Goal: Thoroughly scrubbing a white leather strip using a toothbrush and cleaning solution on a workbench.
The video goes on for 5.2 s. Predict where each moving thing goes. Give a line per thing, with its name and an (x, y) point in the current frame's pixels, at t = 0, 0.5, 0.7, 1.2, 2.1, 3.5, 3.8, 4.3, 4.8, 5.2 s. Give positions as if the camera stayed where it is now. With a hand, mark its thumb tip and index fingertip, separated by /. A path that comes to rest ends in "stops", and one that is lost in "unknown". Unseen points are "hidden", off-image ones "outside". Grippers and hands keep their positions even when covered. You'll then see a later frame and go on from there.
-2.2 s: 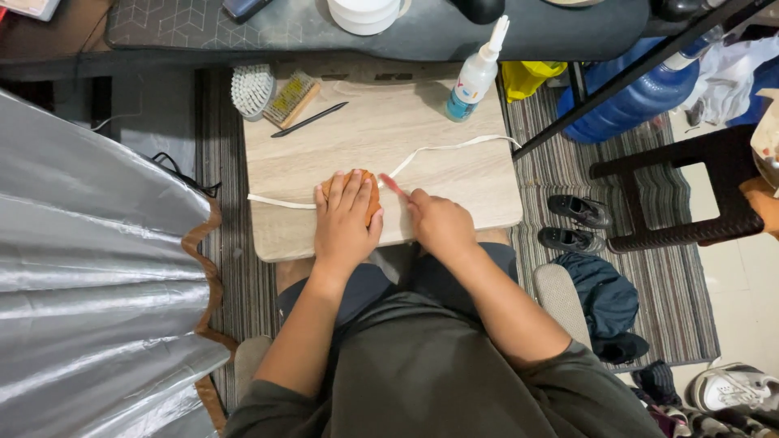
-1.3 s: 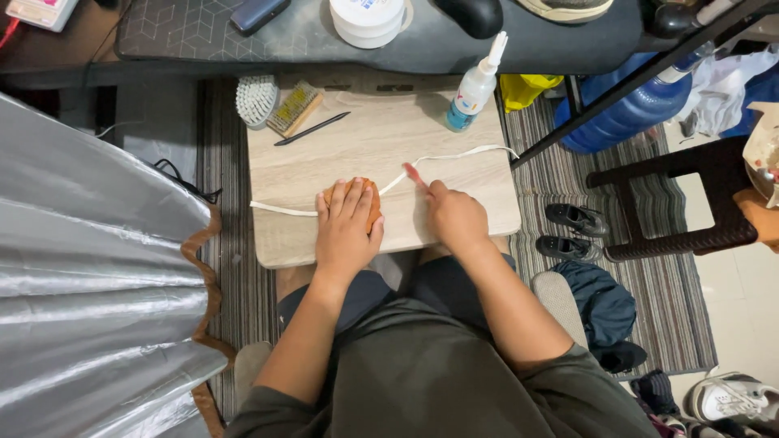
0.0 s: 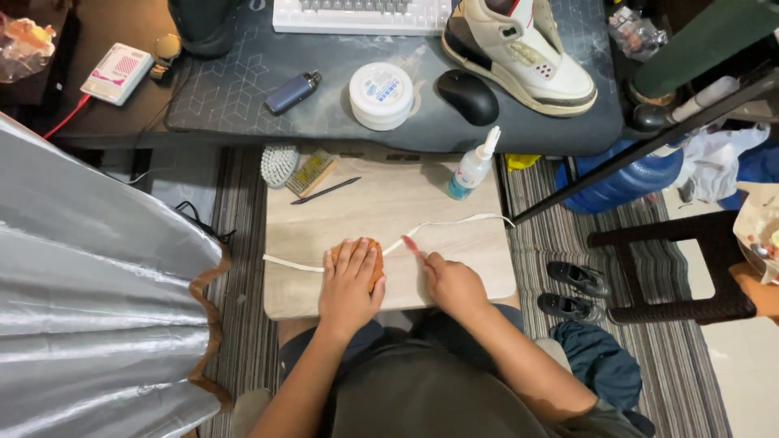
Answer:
pink toothbrush: (415, 249) (398, 265) (421, 245) (401, 262) (415, 239) (398, 257) (402, 252) (390, 265) (404, 247) (415, 240)
right hand: (427, 269)/(432, 268) (411, 284)/(415, 282) (432, 266)/(437, 264) (414, 280)/(418, 278) (427, 260)/(434, 260) (411, 277)/(416, 276) (415, 271)/(420, 270) (403, 283)/(408, 283) (417, 268)/(422, 268) (427, 261)/(433, 261)

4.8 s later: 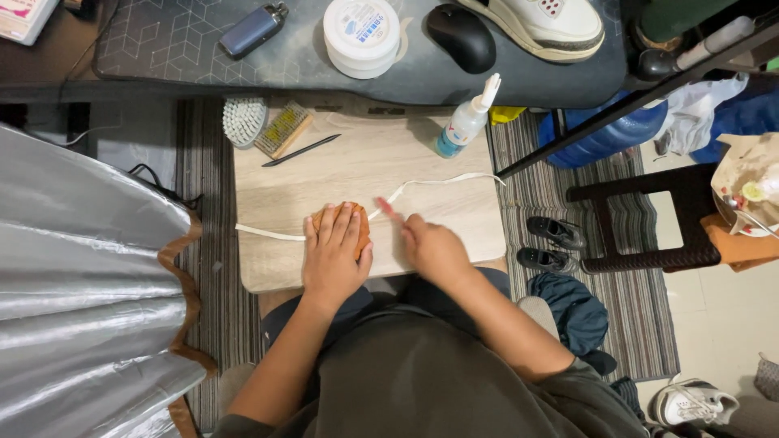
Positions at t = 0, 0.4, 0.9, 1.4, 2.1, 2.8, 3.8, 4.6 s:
pink toothbrush: (391, 212) (402, 204) (383, 225) (382, 226) (381, 227) (381, 224) (405, 203) (401, 203)
right hand: (405, 233)/(410, 232) (416, 225)/(421, 225) (398, 243)/(403, 242) (397, 245)/(402, 246) (398, 245)/(403, 245) (395, 244)/(403, 244) (416, 225)/(424, 225) (410, 225)/(420, 227)

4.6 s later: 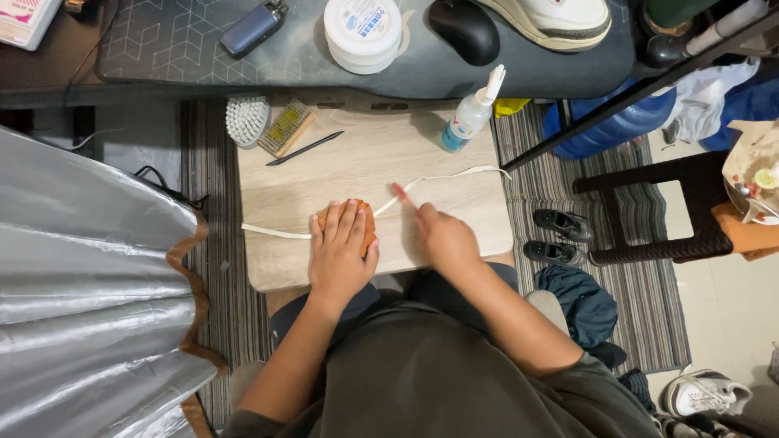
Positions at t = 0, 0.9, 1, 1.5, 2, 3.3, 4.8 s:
pink toothbrush: (405, 198) (389, 222) (396, 211) (383, 226) (414, 201) (414, 195) (391, 219)
right hand: (415, 221)/(425, 223) (404, 239)/(406, 238) (411, 230)/(414, 229) (400, 245)/(403, 243) (425, 221)/(432, 223) (426, 217)/(433, 217) (405, 240)/(409, 239)

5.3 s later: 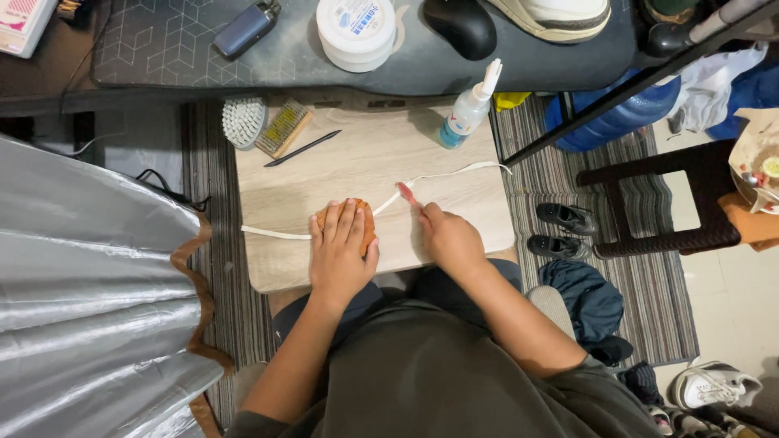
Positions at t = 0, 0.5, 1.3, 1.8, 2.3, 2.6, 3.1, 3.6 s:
pink toothbrush: (411, 198) (387, 220) (393, 217) (394, 215) (411, 200) (387, 218) (408, 198) (398, 214)
right hand: (422, 220)/(428, 220) (403, 240)/(409, 239) (408, 236)/(414, 236) (409, 237)/(413, 234) (424, 220)/(429, 218) (403, 238)/(407, 236) (420, 221)/(427, 220) (416, 234)/(418, 232)

